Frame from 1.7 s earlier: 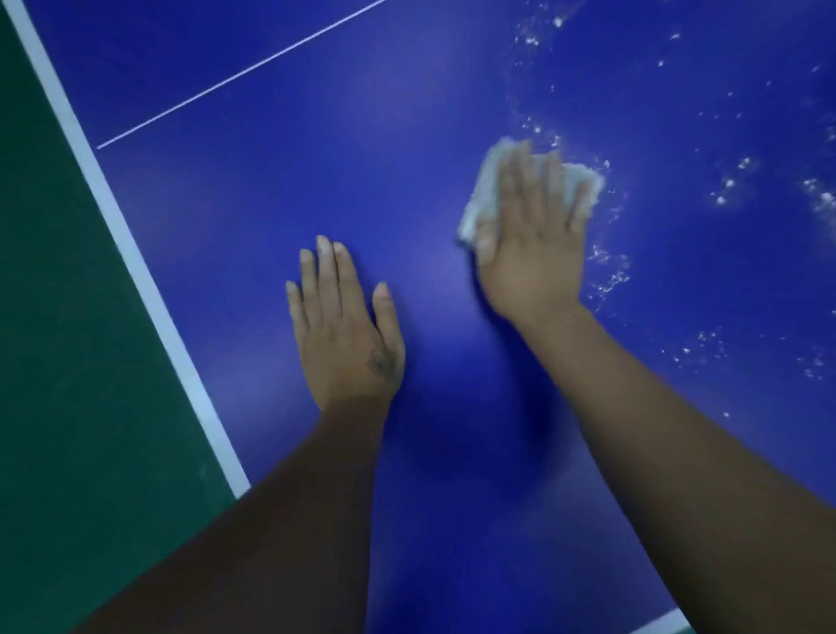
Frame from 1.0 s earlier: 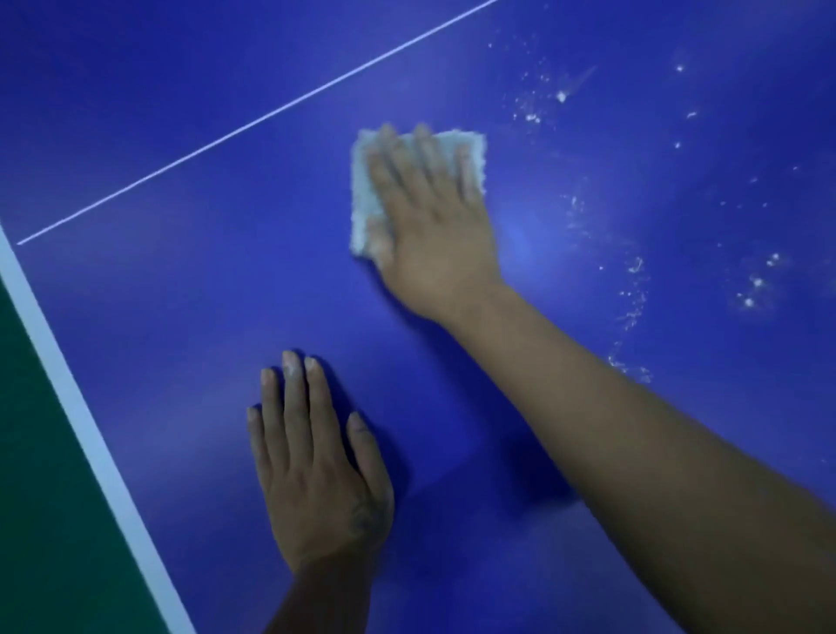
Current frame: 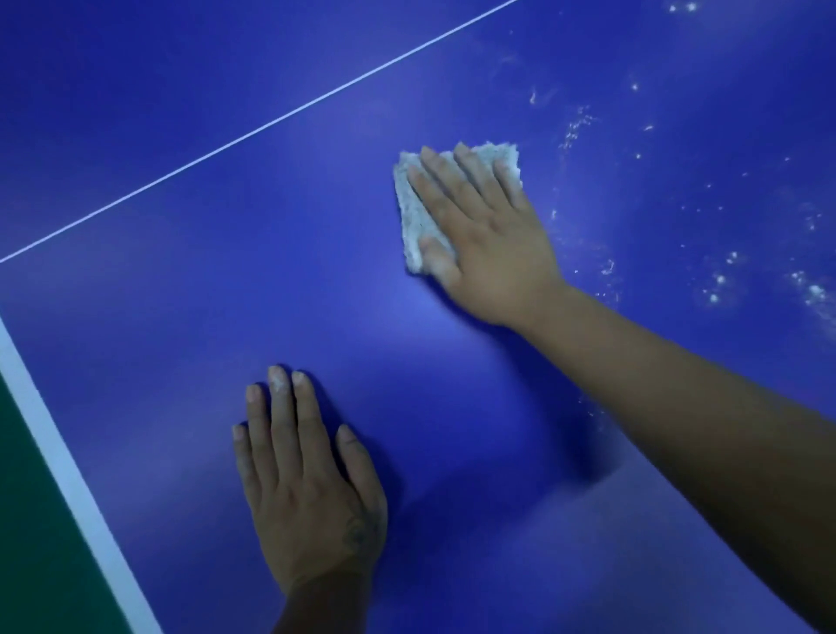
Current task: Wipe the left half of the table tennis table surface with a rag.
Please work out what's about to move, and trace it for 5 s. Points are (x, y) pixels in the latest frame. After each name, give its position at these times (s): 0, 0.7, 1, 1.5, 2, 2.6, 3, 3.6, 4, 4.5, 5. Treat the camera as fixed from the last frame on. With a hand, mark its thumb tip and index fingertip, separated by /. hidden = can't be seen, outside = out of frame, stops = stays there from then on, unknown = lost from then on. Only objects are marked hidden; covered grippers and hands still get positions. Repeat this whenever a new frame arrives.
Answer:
light blue folded rag: (460, 207) (535, 284) (558, 326) (586, 448) (644, 414) (684, 433) (741, 424) (696, 628) (742, 509) outside outside
left hand: (334, 432)/(286, 382) (330, 431)/(283, 383) (330, 431)/(282, 383) (334, 439)/(283, 386) (423, 499)/(386, 451) (513, 588)/(469, 534) (516, 577)/(471, 526) (512, 580)/(473, 529) (514, 582)/(475, 531) (524, 585)/(479, 533) (576, 522)/(514, 489)
right hand: (430, 231)/(425, 167) (506, 296)/(501, 236) (522, 343)/(525, 276) (544, 458)/(549, 391) (612, 425)/(650, 350) (639, 436)/(658, 367) (697, 434)/(695, 367) outside/(628, 600) (696, 523)/(697, 452) (805, 446)/(793, 383) (835, 402)/outside

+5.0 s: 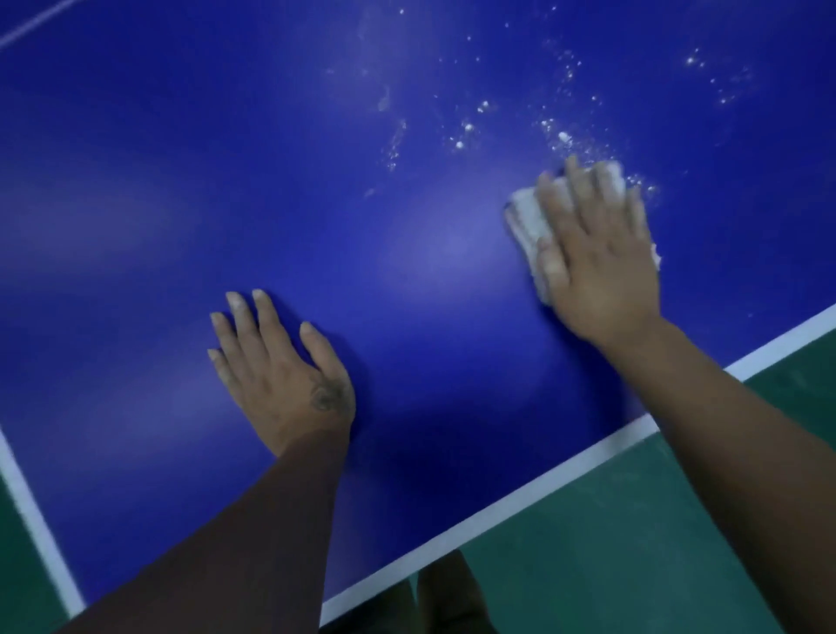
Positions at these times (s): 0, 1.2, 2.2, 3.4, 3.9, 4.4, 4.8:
light blue folded rag: (583, 233) (444, 81) (315, 63) outside outside outside (524, 3)
left hand: (295, 327)/(243, 297) (291, 341)/(248, 302) (229, 132)/(181, 115) (234, 142)/(189, 125) (235, 141)/(190, 123) (232, 135)/(186, 114) (246, 135)/(207, 107)
right hand: (550, 234)/(557, 172) (405, 81)/(411, 27) (285, 76)/(264, 38) outside outside outside (485, 11)/outside

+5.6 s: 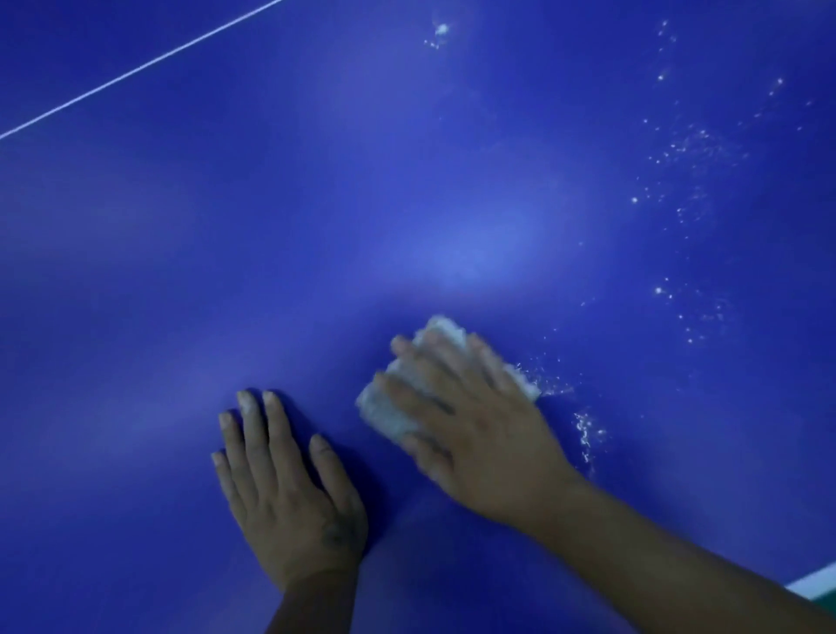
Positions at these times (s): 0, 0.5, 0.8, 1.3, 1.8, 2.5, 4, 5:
light blue folded rag: (445, 395) (484, 414) (510, 309) (584, 354) (601, 439) (732, 488) (693, 273) (520, 179)
left hand: (307, 444)/(258, 403) (306, 441)/(256, 403) (301, 442)/(258, 403) (298, 445)/(256, 404) (308, 451)/(258, 407) (479, 374)/(422, 330) (492, 346)/(449, 305) (477, 353)/(430, 315)
right hand: (411, 419)/(391, 359) (449, 439)/(426, 382) (465, 310)/(478, 250) (543, 359)/(541, 297) (561, 447)/(546, 381) (682, 500)/(675, 431) (654, 289)/(669, 221) (491, 199)/(468, 150)

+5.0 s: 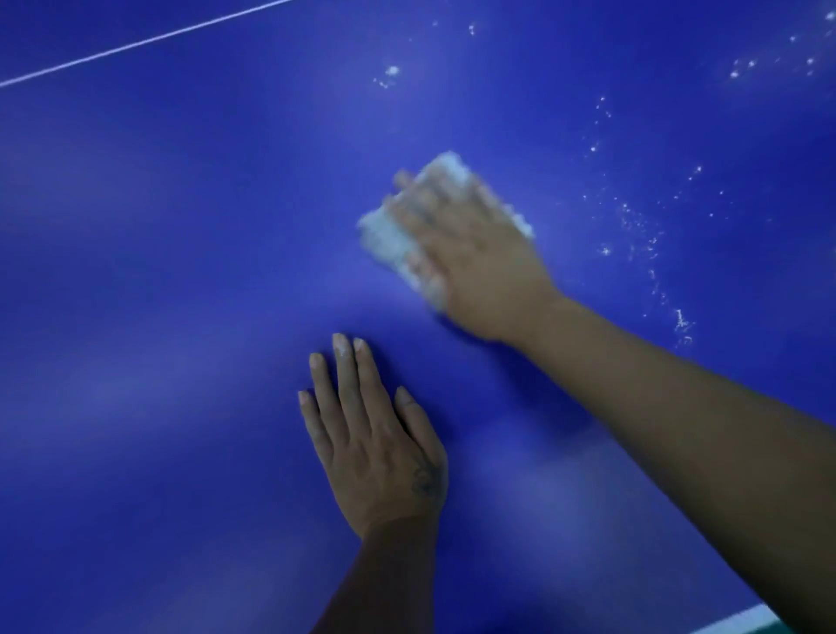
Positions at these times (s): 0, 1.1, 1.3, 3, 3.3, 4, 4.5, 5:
light blue folded rag: (445, 230) (454, 54) (324, 70) hidden hidden (621, 250) (717, 335) (656, 408)
left hand: (388, 393)/(345, 350) (338, 241)/(280, 211) (339, 246)/(280, 213) unknown
right hand: (413, 246)/(400, 194) (413, 44)/outside (285, 80)/(270, 21) unknown

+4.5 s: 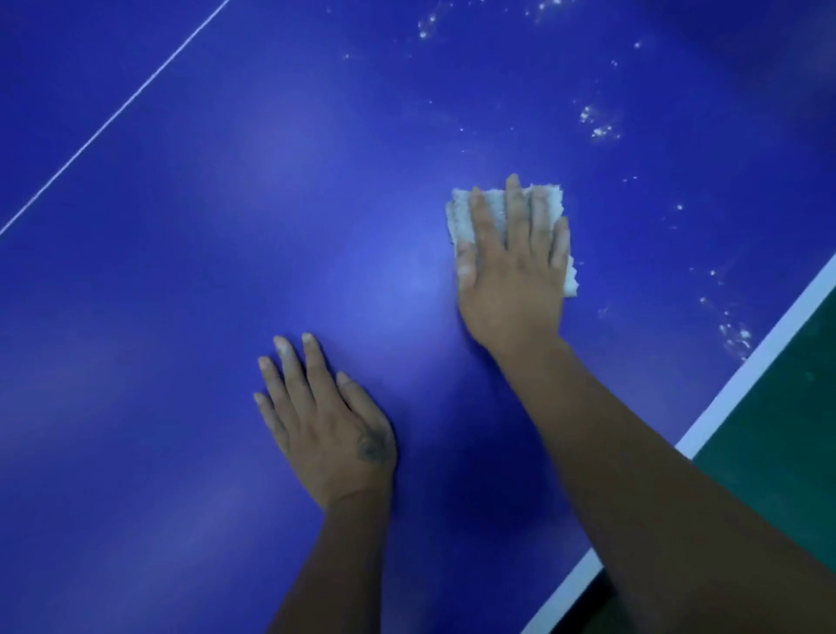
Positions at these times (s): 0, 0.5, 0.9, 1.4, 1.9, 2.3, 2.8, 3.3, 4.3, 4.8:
light blue folded rag: (512, 243) (495, 329) (558, 382) (601, 436) (631, 293) (690, 293) (797, 282) (657, 361) (637, 180) (496, 172)
left hand: (335, 381)/(300, 346) (330, 386)/(299, 342) (337, 376)/(299, 342) (437, 326)/(406, 291) (493, 285)/(449, 251) (490, 285)/(449, 252) (487, 285)/(447, 252) (484, 286)/(446, 252) (475, 289)/(446, 255) (472, 294)/(432, 261)
right hand: (471, 241)/(487, 187) (456, 345)/(458, 284) (518, 391)/(523, 332) (563, 453)/(550, 398) (599, 299)/(603, 246) (646, 295)/(658, 239) (756, 272)/(779, 227) (616, 370)/(610, 315) (604, 196)/(584, 151) (472, 194)/(461, 140)

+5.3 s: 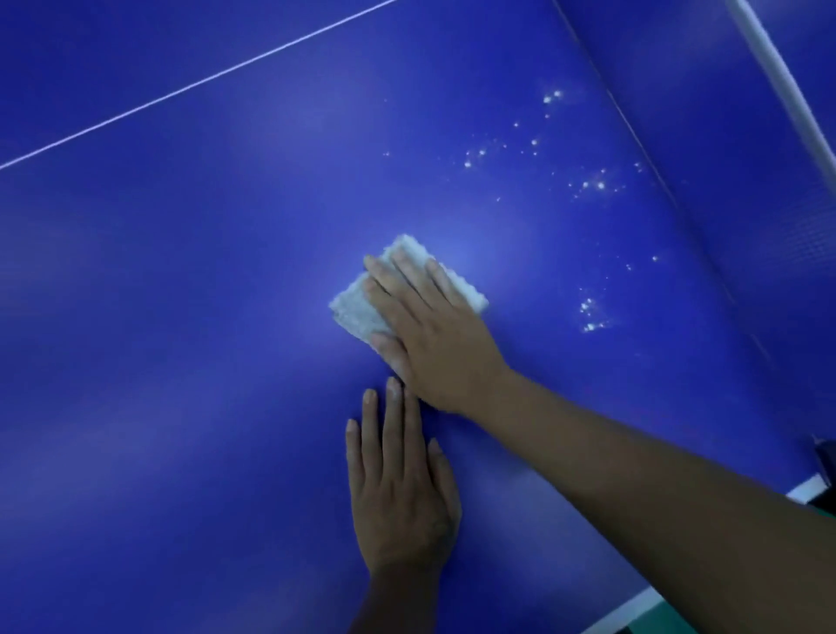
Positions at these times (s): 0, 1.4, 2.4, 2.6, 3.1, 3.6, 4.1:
light blue folded rag: (408, 306) (437, 119) (573, 86) (576, 127) (483, 229) (615, 157) (644, 226)
left hand: (425, 441)/(397, 392) (353, 252)/(295, 233) (351, 252)/(296, 233) (351, 253)/(296, 234) (352, 249)/(298, 232) (354, 251)/(300, 235) (447, 330)/(397, 307)
right hand: (379, 329)/(371, 274) (407, 136)/(395, 90) (539, 87)/(552, 45) (539, 129)/(552, 86) (456, 255)/(437, 202) (578, 160)/(588, 114) (605, 232)/(620, 181)

